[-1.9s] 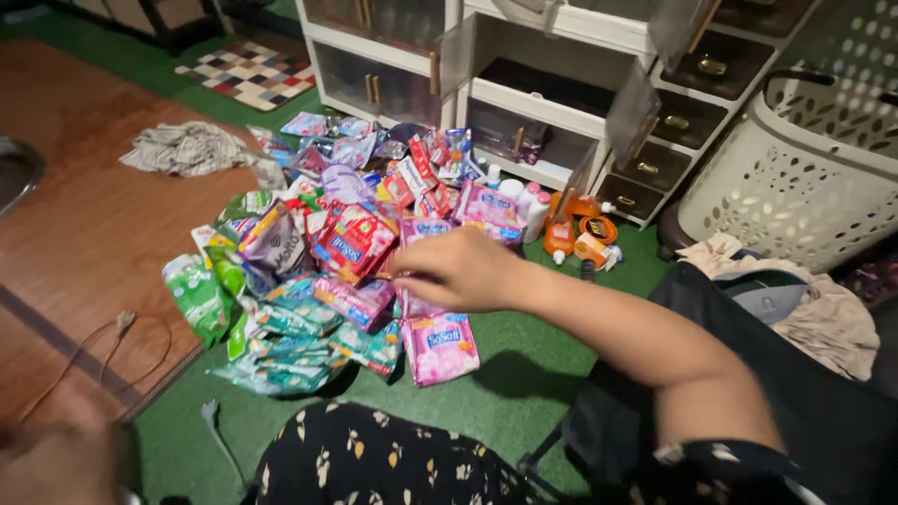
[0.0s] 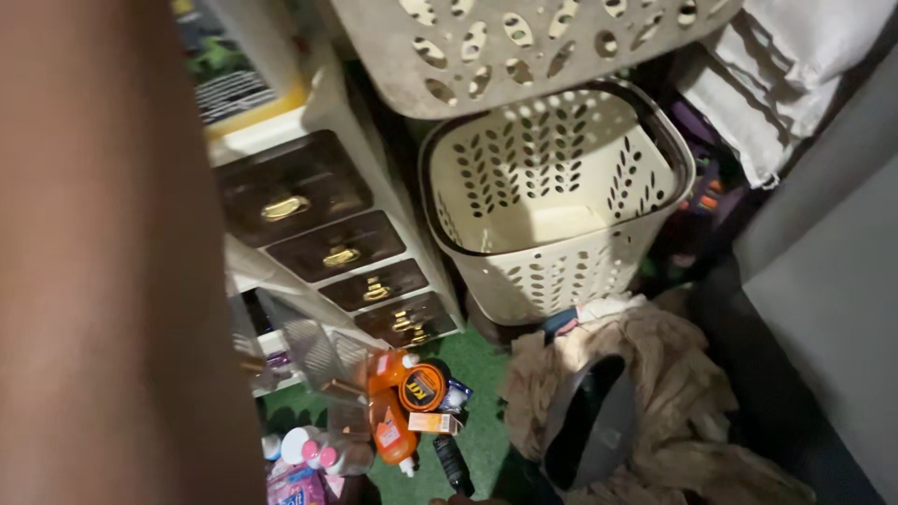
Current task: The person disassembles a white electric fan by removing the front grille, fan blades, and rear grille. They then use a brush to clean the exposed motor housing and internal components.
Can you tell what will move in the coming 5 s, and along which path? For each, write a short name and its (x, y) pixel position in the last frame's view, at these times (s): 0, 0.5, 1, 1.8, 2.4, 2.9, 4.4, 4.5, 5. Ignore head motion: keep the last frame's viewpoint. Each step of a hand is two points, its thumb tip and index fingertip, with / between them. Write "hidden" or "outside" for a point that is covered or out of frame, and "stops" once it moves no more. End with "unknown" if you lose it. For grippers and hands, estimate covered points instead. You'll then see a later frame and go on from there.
white plastic jug with green and blue label: hidden (304, 50) (275, 16) outside outside outside hidden hidden hidden

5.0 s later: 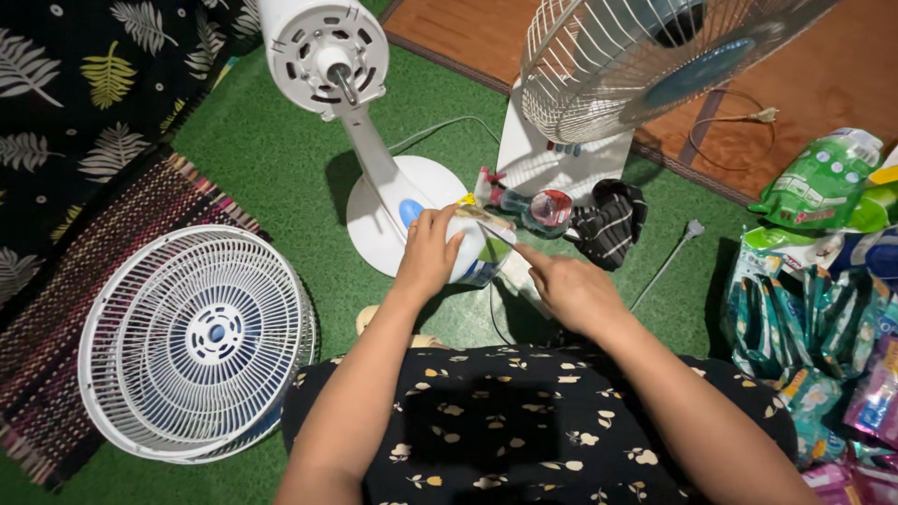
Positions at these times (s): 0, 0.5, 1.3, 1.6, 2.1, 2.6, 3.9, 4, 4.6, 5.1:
white plastic jug with green and blue label: (469, 252) (477, 252) (473, 259) (474, 255) (482, 259) (477, 259) (479, 266) (480, 266) (471, 277) (477, 274)
wooden paintbrush with red tip: (483, 219) (489, 220) (487, 226) (486, 222) (497, 230) (493, 228) (491, 237) (491, 239) (476, 257) (483, 251)
knife with blue handle: (511, 243) (528, 243) (533, 258) (532, 254) (542, 250) (539, 255) (562, 251) (555, 259) (577, 302) (577, 302)
left hand: (460, 238)/(454, 206) (461, 243)/(458, 213) (448, 244)/(450, 212) (449, 243)/(450, 213) (464, 250)/(470, 218) (452, 245)/(454, 215) (443, 254)/(456, 218) (447, 255)/(456, 222) (482, 274)/(464, 234) (469, 264)/(459, 230)
right hand: (531, 274)/(519, 244) (543, 279)/(518, 243) (539, 286)/(522, 258) (532, 292)/(517, 256) (524, 283)/(517, 253) (532, 288)/(525, 258) (558, 259)/(556, 235) (546, 262)/(548, 240) (491, 275)/(502, 266) (510, 275)/(513, 261)

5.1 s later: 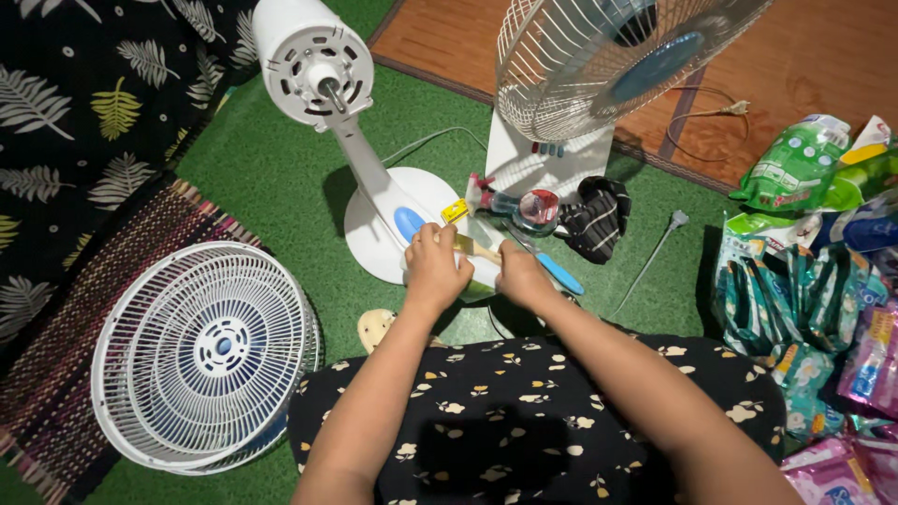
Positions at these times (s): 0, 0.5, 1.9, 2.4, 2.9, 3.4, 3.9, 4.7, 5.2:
white plastic jug with green and blue label: (471, 269) (474, 274) (477, 274) (473, 273) (475, 272) (492, 281) (529, 282) outside hidden
wooden paintbrush with red tip: (476, 248) (474, 251) (480, 252) (479, 253) (553, 239) (493, 254) (525, 269) outside outside
left hand: (463, 261)/(451, 229) (454, 258)/(443, 233) (473, 251)/(457, 244) (486, 284)/(456, 235) (477, 285)/(448, 230) (510, 290)/(499, 262) (524, 301)/(512, 258) (476, 286)/(468, 256) (449, 282)/(440, 253)
right hand: (504, 271)/(506, 257) (505, 259)/(503, 255) (497, 263)/(505, 254) (507, 263)/(510, 261) (569, 291)/(559, 284) (511, 288)/(514, 253) (561, 296)/(570, 275) outside outside

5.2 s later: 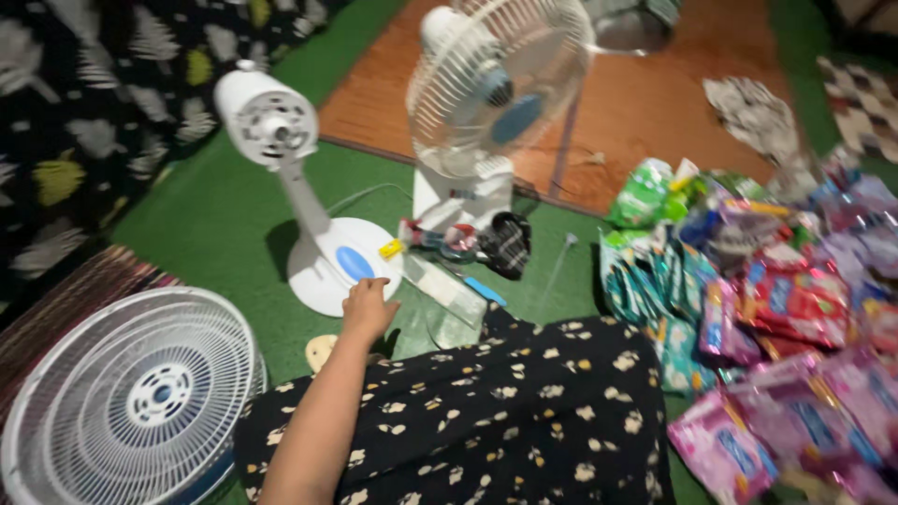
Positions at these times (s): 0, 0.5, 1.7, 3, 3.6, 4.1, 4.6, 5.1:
wooden paintbrush with red tip: (768, 360) (720, 304) (420, 243) (320, 159) (289, 176) (311, 184) (285, 185) (290, 191)
left hand: (397, 304)/(386, 280) (333, 265)/(304, 244) (320, 171)/(296, 156) (308, 183)/(218, 141) (311, 185)/(218, 144) (314, 189)/(221, 145) (317, 190)/(229, 148) (316, 187)/(244, 143)
right hand: (808, 412)/(823, 392) (723, 312)/(732, 293) (447, 234)/(437, 234) (353, 172)/(342, 166) (319, 196)/(310, 185) (318, 212)/(311, 193) (295, 227)/(289, 208) (303, 228)/(295, 208)

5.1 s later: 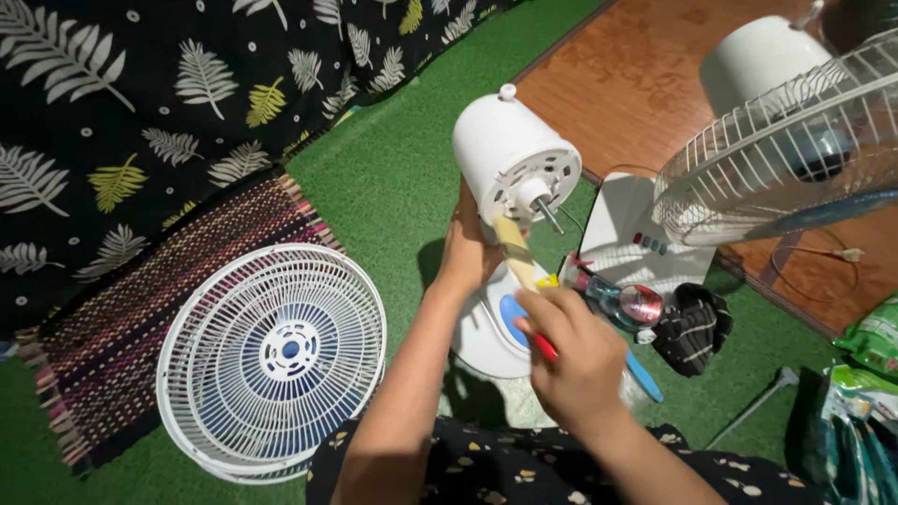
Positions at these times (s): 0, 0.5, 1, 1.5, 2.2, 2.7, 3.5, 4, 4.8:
wooden paintbrush with red tip: (521, 264) (542, 264) (516, 255) (515, 259) (570, 258) (592, 235) (597, 240) (572, 269) (585, 239)
left hand: (522, 233)/(466, 160) (520, 238)/(464, 161) (528, 239)/(478, 168) (522, 243)/(477, 172) (518, 239)/(473, 169) (519, 240)/(476, 175) (514, 240)/(471, 176) (514, 239)/(467, 173) (517, 242)/(479, 182)
right hand: (518, 315)/(522, 291) (528, 308)/(534, 285) (513, 307)/(515, 283) (519, 315)/(518, 293) (618, 261)/(597, 258) (650, 252)/(630, 246) (651, 263)/(631, 251) (621, 261)/(598, 262) (632, 234)/(612, 234)

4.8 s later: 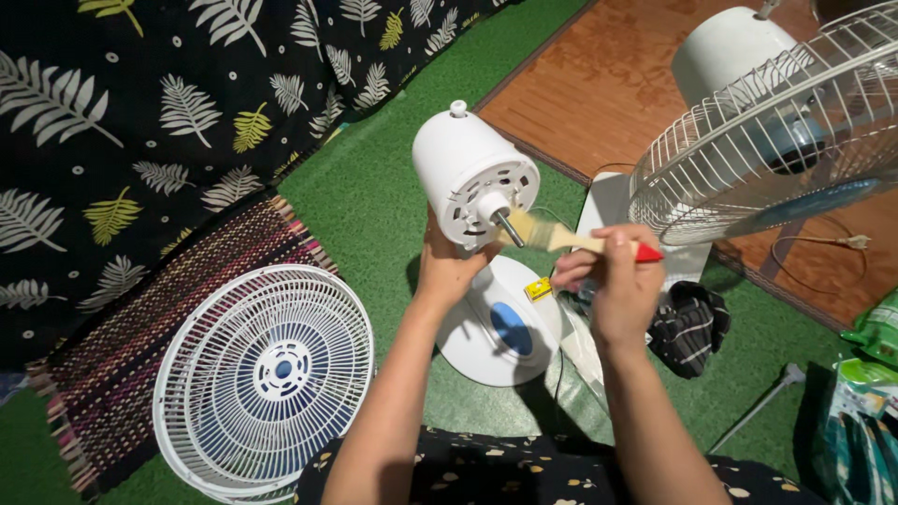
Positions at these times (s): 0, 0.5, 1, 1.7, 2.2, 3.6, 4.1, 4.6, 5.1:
wooden paintbrush with red tip: (567, 238) (522, 269) (513, 263) (519, 286) (583, 226) (545, 67) (494, 265) (492, 257) (528, 222)
left hand: (500, 245)/(458, 186) (481, 250)/(427, 178) (441, 211)/(440, 181) (461, 230)/(445, 183) (462, 227)/(443, 183) (507, 238)/(443, 171) (504, 237)/(449, 170) stops
right hand: (613, 231)/(595, 231) (555, 296)/(544, 288) (518, 322)/(506, 296) (563, 313)/(544, 296) (581, 273)/(571, 249) (512, 74)/(532, 80) (544, 277)/(536, 270) (525, 280)/(517, 269) (583, 232)/(562, 225)

